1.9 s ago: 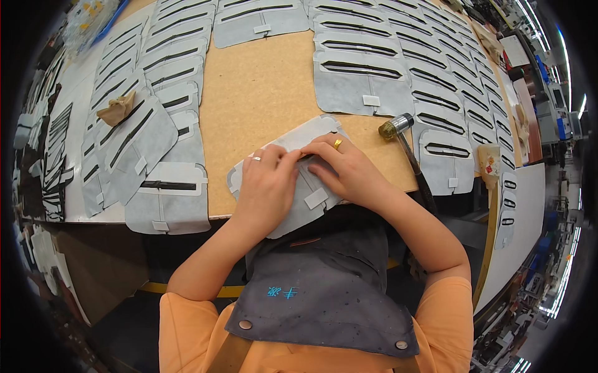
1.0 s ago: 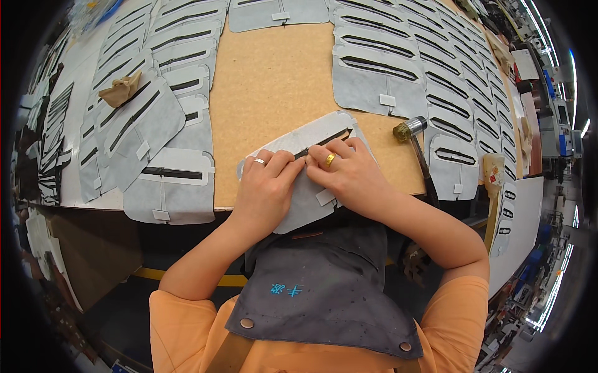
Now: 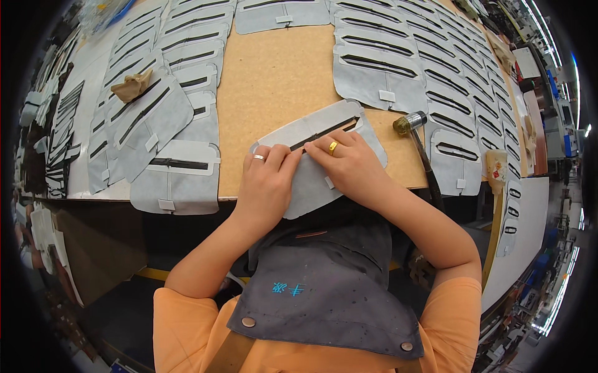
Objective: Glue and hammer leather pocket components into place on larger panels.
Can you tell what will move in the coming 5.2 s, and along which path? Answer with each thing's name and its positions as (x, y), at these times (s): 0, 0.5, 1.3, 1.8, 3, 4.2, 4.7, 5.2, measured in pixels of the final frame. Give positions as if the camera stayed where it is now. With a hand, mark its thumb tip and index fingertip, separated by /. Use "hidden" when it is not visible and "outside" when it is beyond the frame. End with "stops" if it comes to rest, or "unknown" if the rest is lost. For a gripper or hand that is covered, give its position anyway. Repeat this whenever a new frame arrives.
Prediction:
grey leather panel with slot: (310, 165) (313, 162) (316, 162) (324, 142) (288, 134) (290, 140) (302, 141) (298, 145)
left hand: (286, 171)/(298, 152) (265, 186)/(270, 166) (293, 173)/(305, 160) (292, 147)/(287, 138) (287, 171)/(288, 149) (288, 176)/(301, 163) (304, 177)/(314, 159) (289, 178)/(300, 166)
right hand: (323, 165)/(311, 150) (312, 169)/(289, 158) (336, 159)/(322, 143) (379, 146)/(373, 132) (352, 150)/(345, 128) (330, 171)/(326, 151) (322, 174)/(320, 159) (321, 175)/(316, 169)

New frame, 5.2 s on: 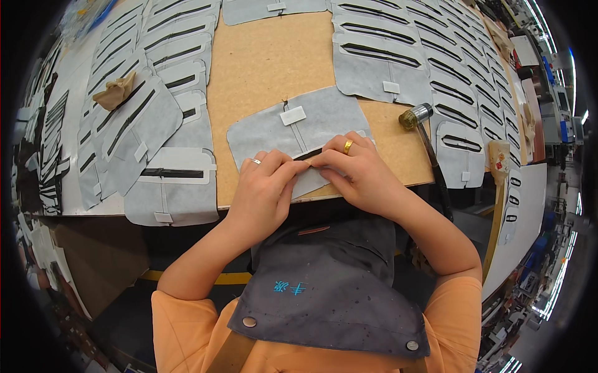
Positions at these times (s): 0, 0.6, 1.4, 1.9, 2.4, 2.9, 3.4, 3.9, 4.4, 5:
grey leather panel with slot: (299, 143) (299, 143) (297, 144) (303, 144) (313, 139) (316, 144) (323, 150) (324, 149) (320, 145) (307, 142)
mallet with black handle: (416, 117) (416, 117) (416, 117) (416, 117) (416, 117) (416, 117) (356, 169) (378, 169) (407, 167) (393, 124)
left hand: (291, 178)/(303, 165) (290, 182)/(306, 167) (275, 193)/(285, 176) (262, 205)/(267, 191) (312, 180)/(321, 161) (310, 192)/(325, 172) (316, 207)/(329, 190) (316, 199)/(324, 188) (314, 195)/(319, 183) (287, 183)/(290, 175)
right hand: (325, 173)/(319, 167) (330, 171)/(324, 156) (317, 188)/(303, 173) (331, 187)/(317, 175) (345, 166)/(337, 156) (414, 149)/(425, 129) (378, 211)/(376, 172) (383, 212)/(393, 175) (380, 202)/(408, 168) (400, 164)/(410, 134)

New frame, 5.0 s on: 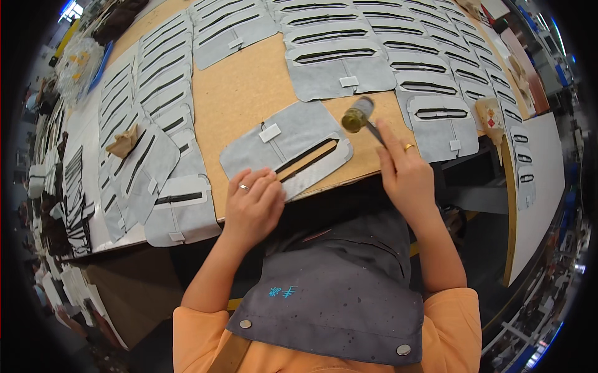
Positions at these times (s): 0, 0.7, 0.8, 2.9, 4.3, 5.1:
grey leather panel with slot: (287, 152) (277, 150) (276, 151) (284, 152) (282, 154) (274, 111)
mallet with black handle: (359, 116) (377, 109) stops
plastic glue bottle: (490, 117) (505, 114) (508, 111) (455, 111) (440, 104) (445, 101)
left hand: (278, 192)/(278, 185) (320, 166)/(319, 155) (320, 166)/(319, 155) (327, 164)/(323, 162) (328, 166)/(323, 159) (257, 144)/(254, 135)
right hand: (378, 151)/(380, 120) (506, 119)/(498, 117) (513, 118)/(501, 113) (478, 126)/(437, 90) (431, 123)/(441, 91) (463, 109)/(434, 90)

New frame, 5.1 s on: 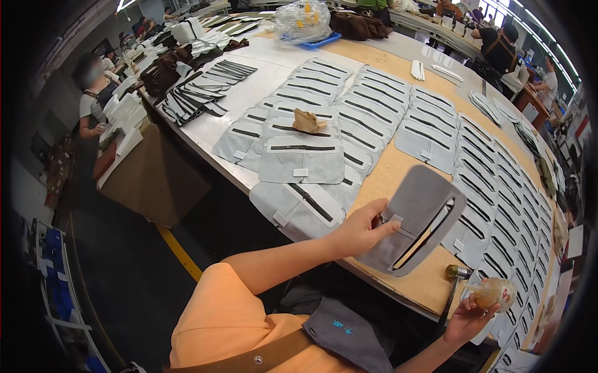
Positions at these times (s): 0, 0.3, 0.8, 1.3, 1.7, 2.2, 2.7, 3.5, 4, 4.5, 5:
grey leather panel with slot: (416, 220) (382, 257) (380, 257) (373, 260) (373, 261) (375, 262) (376, 261) stops
plastic glue bottle: (492, 294) (489, 287) (478, 281) (473, 279) (468, 276) (463, 281) (465, 281) (477, 292) (457, 296) (458, 297) (511, 330)
left hand: (396, 230)/(394, 221) (372, 286)/(373, 284) (384, 277)/(389, 271) (399, 269)/(406, 263) stops
right hand: (498, 305)/(492, 284) (494, 296)/(486, 277) (483, 295)/(479, 274) (461, 284)/(472, 274) (450, 284)/(466, 274) (432, 290)/(462, 278) (430, 290)/(463, 277) (474, 305)/(476, 289) (429, 304)/(459, 292) (426, 302)/(458, 289) (516, 343)/(513, 315)

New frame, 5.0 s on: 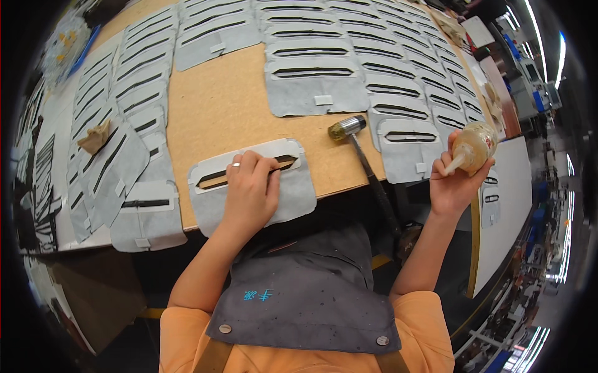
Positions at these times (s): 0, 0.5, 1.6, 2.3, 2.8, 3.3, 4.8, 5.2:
grey leather panel with slot: (252, 186) (262, 173) (310, 102) (315, 109) stops
grey leather panel with slot: (216, 39) (216, 39) (216, 39) (216, 39) (216, 39) (219, 37) (247, 195) (249, 192)
mallet with black handle: (348, 130) (348, 130) (422, 135) (399, 130) (344, 129) (351, 127) stops
plastic glue bottle: (472, 149) (448, 130) (456, 133) stops
left hand: (276, 175)/(276, 170) (270, 163)/(270, 160) (338, 89)/(339, 87) (342, 96)/(346, 94) (249, 63)/(248, 56) (223, 60)/(223, 55) (288, 197)/(289, 170) (288, 197)/(293, 170)
right hand: (490, 157)/(459, 128) (440, 138)/(461, 121) (405, 200)/(418, 177) (394, 200)/(406, 174) (370, 189)/(372, 165) (375, 187)/(379, 165) (294, 162)/(294, 141) (315, 180)/(311, 165)

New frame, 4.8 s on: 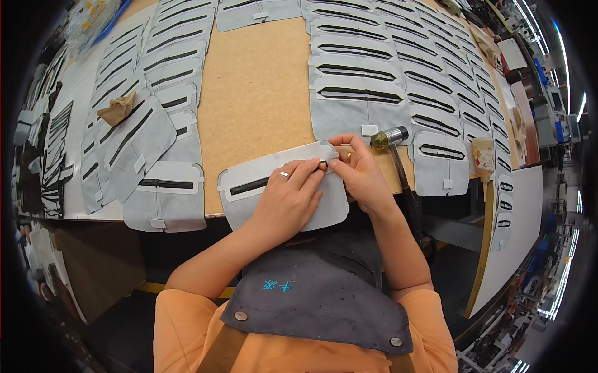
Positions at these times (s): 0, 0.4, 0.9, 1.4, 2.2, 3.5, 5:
left hand: (316, 195)/(322, 169) (316, 195)/(325, 169) (260, 177)/(258, 145) (235, 174)/(234, 157) (234, 173)/(236, 166) (235, 180)/(235, 162) (293, 191)/(296, 168)
right hand: (328, 161)/(329, 140) (345, 182)/(344, 167) (346, 181)/(344, 164) (265, 209)/(249, 191) (265, 211)/(245, 192) (266, 213)/(239, 196) (306, 122)/(303, 115)

